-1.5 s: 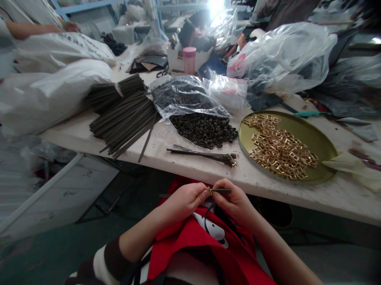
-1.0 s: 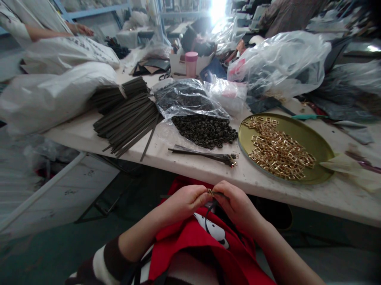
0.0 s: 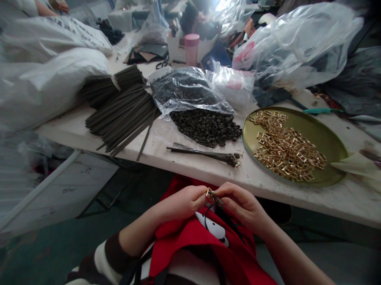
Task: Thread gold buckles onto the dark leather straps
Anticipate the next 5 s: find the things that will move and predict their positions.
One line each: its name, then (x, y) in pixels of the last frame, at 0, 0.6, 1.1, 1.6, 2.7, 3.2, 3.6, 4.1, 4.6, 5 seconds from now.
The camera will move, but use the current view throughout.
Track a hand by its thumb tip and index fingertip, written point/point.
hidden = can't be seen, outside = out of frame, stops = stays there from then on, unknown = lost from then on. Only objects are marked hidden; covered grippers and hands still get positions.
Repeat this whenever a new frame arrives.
dark leather strap: (214, 198) (210, 203) (211, 202) (215, 190) (209, 194) (211, 162) (212, 162) (205, 169) (207, 160) (209, 156)
gold buckle: (208, 192) (208, 201) (209, 201) (211, 191) (215, 196) hidden hidden hidden hidden hidden
small dark keeper loop: hidden hidden hidden hidden hidden hidden hidden (233, 134) (215, 161) (217, 157)
left hand: (213, 195)/(210, 205) (210, 202)/(207, 212) (212, 202)/(211, 212) (211, 198)/(214, 203) (212, 199)/(212, 195) (212, 161)/(209, 167) (210, 163)/(208, 167) (204, 170)/(202, 174) (206, 160)/(204, 165) (207, 157)/(205, 162)
right hand: (222, 199)/(213, 198) (213, 210)/(210, 213) (215, 206)/(214, 205) (216, 194)/(217, 193) (215, 195)/(218, 192) (239, 141)/(238, 143) (234, 138)/(234, 137) (233, 141)/(231, 138) (219, 162)/(220, 165) (222, 154)/(216, 154)

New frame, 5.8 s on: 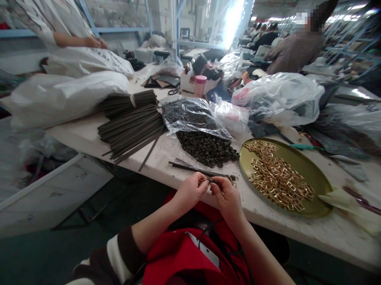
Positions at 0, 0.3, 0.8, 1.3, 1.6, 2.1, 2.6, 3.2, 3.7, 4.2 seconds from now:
dark leather strap: (209, 180) (209, 182) (206, 186) (204, 187) (210, 196) (211, 212) (210, 226) (211, 216) (213, 225) (208, 225)
gold buckle: hidden hidden (211, 185) (210, 185) (215, 193) (224, 212) (223, 228) (219, 215) (224, 225) (221, 224)
small dark keeper loop: (212, 181) (212, 183) hidden hidden hidden (219, 213) (218, 228) hidden hidden hidden
left hand: (208, 181)/(207, 184) (205, 183)/(209, 184) (210, 188)/(213, 184) (207, 190)/(210, 180) (211, 197)/(215, 180) (218, 220)/(222, 186) (217, 234)/(224, 197) (214, 221)/(219, 193) (216, 227)/(223, 199) (209, 233)/(215, 210)
right hand: (213, 184)/(211, 181) (213, 188)/(213, 187) (214, 191)/(209, 190) (214, 196)/(208, 191) (218, 197)/(215, 188) (223, 221)/(222, 208) (224, 230)/(225, 225) (216, 219)/(215, 212) (217, 227)/(215, 226) (215, 225)/(214, 226)

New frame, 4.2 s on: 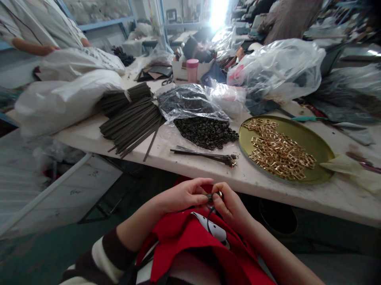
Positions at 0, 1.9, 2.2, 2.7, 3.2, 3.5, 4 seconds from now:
dark leather strap: (209, 196) (204, 153) (199, 154) hidden hidden hidden hidden
dark leather strap: (151, 142) (147, 148) (174, 139) (213, 171) (182, 167) (201, 173) (196, 178)
left hand: (209, 201)/(215, 183) (152, 133)/(151, 134) (168, 149)/(165, 151) (180, 182)/(177, 183) (184, 136)/(187, 141) (216, 162)/(217, 167) (218, 160)/(217, 161)
right hand: (215, 195)/(214, 196) (219, 159)/(225, 145) (222, 158)/(226, 146) (256, 158)/(253, 161) (203, 195)/(205, 194) (225, 149)/(225, 161) (219, 154)/(223, 163)

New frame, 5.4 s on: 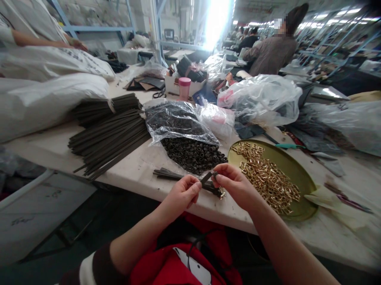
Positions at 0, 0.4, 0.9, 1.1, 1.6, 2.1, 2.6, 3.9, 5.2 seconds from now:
dark leather strap: (204, 180) (206, 199) (204, 218) (206, 213) (208, 199) (210, 188) (195, 202) (188, 202) (195, 216)
gold buckle: hidden hidden hidden hidden hidden hidden (206, 205) (197, 208) (202, 214)
small dark keeper loop: (214, 177) (217, 192) (208, 218) (211, 211) hidden hidden hidden hidden hidden
left hand: (202, 184)/(198, 189) (203, 204)/(198, 209) (206, 222)/(200, 226) (205, 221)/(202, 222) (204, 203)/(198, 211) (206, 189)/(201, 199) (207, 210)/(204, 210) (199, 212)/(196, 217) (198, 217)/(197, 219)
right hand: (216, 177)/(213, 172) (222, 194)/(216, 188) (207, 222)/(205, 211) (214, 209)/(212, 209) (224, 182)/(220, 192) (242, 160)/(245, 163) (211, 207)/(209, 210) (199, 224)/(193, 219) (201, 219)/(201, 209)

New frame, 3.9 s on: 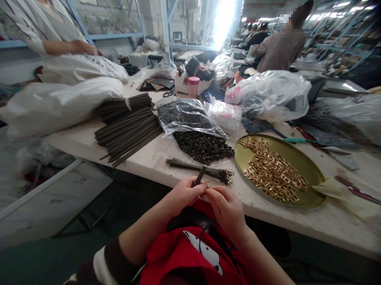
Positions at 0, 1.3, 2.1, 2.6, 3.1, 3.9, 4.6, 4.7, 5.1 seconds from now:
dark leather strap: (199, 178) (205, 190) (203, 185) (202, 183) (203, 191) (206, 187) (204, 191) (205, 190) (207, 194)
gold buckle: (207, 184) (211, 188) (211, 187) (211, 189) (208, 194) (211, 186) (207, 191) (208, 193) (205, 200)
left hand: (209, 185)/(206, 191) (207, 192)/(207, 194) (211, 191)/(209, 194) (208, 186)/(207, 192) (203, 191)/(204, 195) (205, 191)/(208, 194) (202, 196)/(206, 198) (204, 195)/(207, 199) (204, 199)/(205, 204)
right hand: (209, 197)/(203, 192) (210, 192)/(210, 185) (215, 187)/(217, 187) (212, 191)/(212, 189) (210, 192)/(207, 182) (212, 185)/(212, 187) (208, 190)/(207, 191) (208, 191)/(206, 191) (208, 196)/(206, 196)

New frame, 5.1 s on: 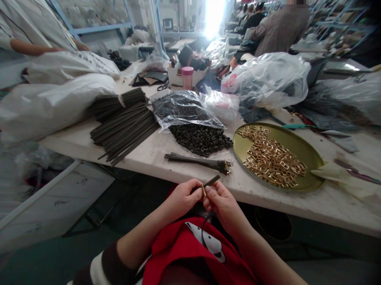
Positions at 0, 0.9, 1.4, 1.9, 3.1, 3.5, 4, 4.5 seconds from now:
dark leather strap: (206, 185) (206, 187) (206, 184) (208, 189) (211, 195) (209, 197) (212, 191) (205, 192)
left hand: (203, 190)/(205, 195) (205, 199)/(209, 199) (203, 187)/(203, 197) (205, 192)/(202, 205) (207, 197)/(205, 208) (207, 199)/(205, 207) (208, 198)/(206, 206) (208, 197)/(205, 202)
right hand: (206, 187)/(204, 187) (204, 187)/(201, 181) (206, 187)/(206, 190) (209, 192)/(208, 185) (210, 199)/(213, 194) (211, 200)/(212, 199) (211, 190)/(215, 189) (210, 189)/(214, 189)

